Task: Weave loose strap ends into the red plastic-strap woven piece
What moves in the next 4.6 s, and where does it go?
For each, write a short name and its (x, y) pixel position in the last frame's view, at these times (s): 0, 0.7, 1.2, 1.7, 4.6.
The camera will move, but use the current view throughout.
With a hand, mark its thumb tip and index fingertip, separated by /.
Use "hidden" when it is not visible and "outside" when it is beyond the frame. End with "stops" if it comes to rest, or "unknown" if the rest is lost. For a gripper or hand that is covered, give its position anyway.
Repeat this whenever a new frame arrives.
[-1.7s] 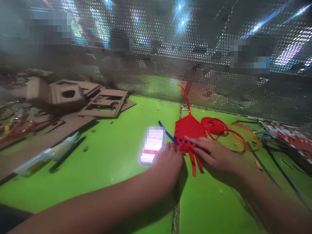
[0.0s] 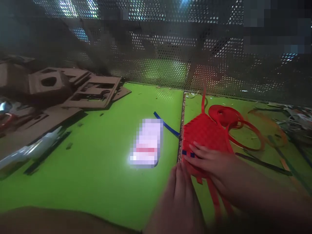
right hand: (200, 173)/(182, 159) (200, 171)/(182, 158) (200, 170)/(183, 158) (202, 171)/(183, 160) (195, 157)/(187, 157)

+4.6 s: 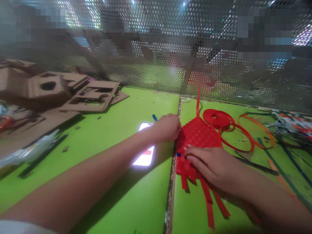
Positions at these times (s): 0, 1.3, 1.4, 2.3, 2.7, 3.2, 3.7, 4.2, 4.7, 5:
right hand: (189, 159)/(182, 159) (180, 171)/(183, 169) (180, 172)/(183, 174) (178, 169)/(179, 173) (178, 168)/(179, 173) (187, 165)/(189, 172) (187, 166)/(186, 174) (188, 167)/(189, 177) stops

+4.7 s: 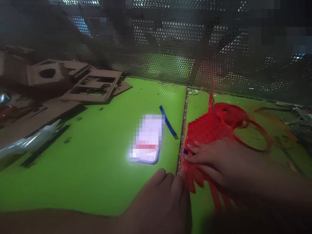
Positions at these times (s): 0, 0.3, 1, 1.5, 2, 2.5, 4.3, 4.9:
red woven plastic-strap piece: (208, 141) (209, 141) (209, 142) (210, 143) (209, 142) (209, 143) (225, 135) (237, 144)
left hand: (188, 206)/(180, 196) (188, 202)/(180, 201) (183, 204)/(175, 200) (188, 197)/(175, 199) (185, 187)/(179, 192) (185, 187)/(180, 192) (216, 149)/(227, 148) (226, 142)/(225, 145)
right hand: (197, 164)/(197, 176) (197, 163)/(195, 174) (195, 167)/(195, 172) (193, 197)/(200, 184) (193, 163)/(201, 176) (195, 169)/(193, 177) unknown

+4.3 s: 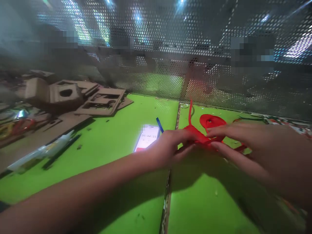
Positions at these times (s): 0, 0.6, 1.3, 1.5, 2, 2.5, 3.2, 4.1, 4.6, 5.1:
red woven plastic-strap piece: (199, 136) (204, 141) (208, 143) stops
left hand: (194, 147)/(201, 146) (199, 141)/(201, 144) (201, 143)/(205, 144) (203, 144)/(204, 143) (202, 143)/(203, 140) (202, 143)/(204, 141) (201, 143)/(202, 141) (204, 145)/(203, 144) (203, 144)/(202, 143) (203, 147)/(202, 142)

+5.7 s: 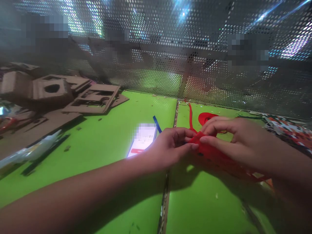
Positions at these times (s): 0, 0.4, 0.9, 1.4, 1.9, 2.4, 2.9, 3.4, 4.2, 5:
left hand: (205, 148)/(203, 144) (199, 147)/(199, 141) (200, 144)/(198, 142) (199, 144)/(198, 144) (199, 145)/(200, 145) (199, 146)/(201, 145) (200, 147)/(203, 147) (202, 151)/(203, 151) (202, 151)/(203, 152) (200, 147)/(203, 147)
right hand: (200, 141)/(202, 145) (201, 138)/(204, 143) (204, 146)/(198, 143) (205, 141)/(202, 143) (200, 140)/(203, 140) (205, 139)/(199, 143) (205, 142)/(204, 148) (210, 146)/(202, 147) (211, 147)/(198, 149) (213, 140)/(204, 138)

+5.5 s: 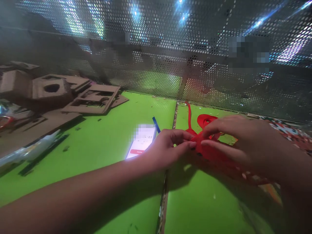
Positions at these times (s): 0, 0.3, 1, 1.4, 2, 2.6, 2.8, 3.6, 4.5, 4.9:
red woven plastic-strap piece: (206, 148) (206, 147) (205, 147) (205, 148) (208, 148) (194, 149) (192, 150) (187, 149) (188, 146) (190, 151)
left hand: (198, 147)/(200, 146) (197, 146)/(199, 146) (199, 147)/(201, 145) (204, 155)/(202, 149) (197, 148)/(199, 145) (193, 177)/(202, 176) (192, 178)/(196, 179) (182, 178)/(182, 180) (185, 158)/(185, 157) (191, 163)/(188, 162)
right hand: (207, 141)/(204, 139) (212, 139)/(206, 139) (205, 142)/(201, 136) (203, 145)/(204, 138) (212, 132)/(207, 131) (226, 161)/(212, 165) (224, 172)/(212, 176) (192, 186)/(192, 189) (204, 166)/(199, 164) (205, 168)/(203, 167)

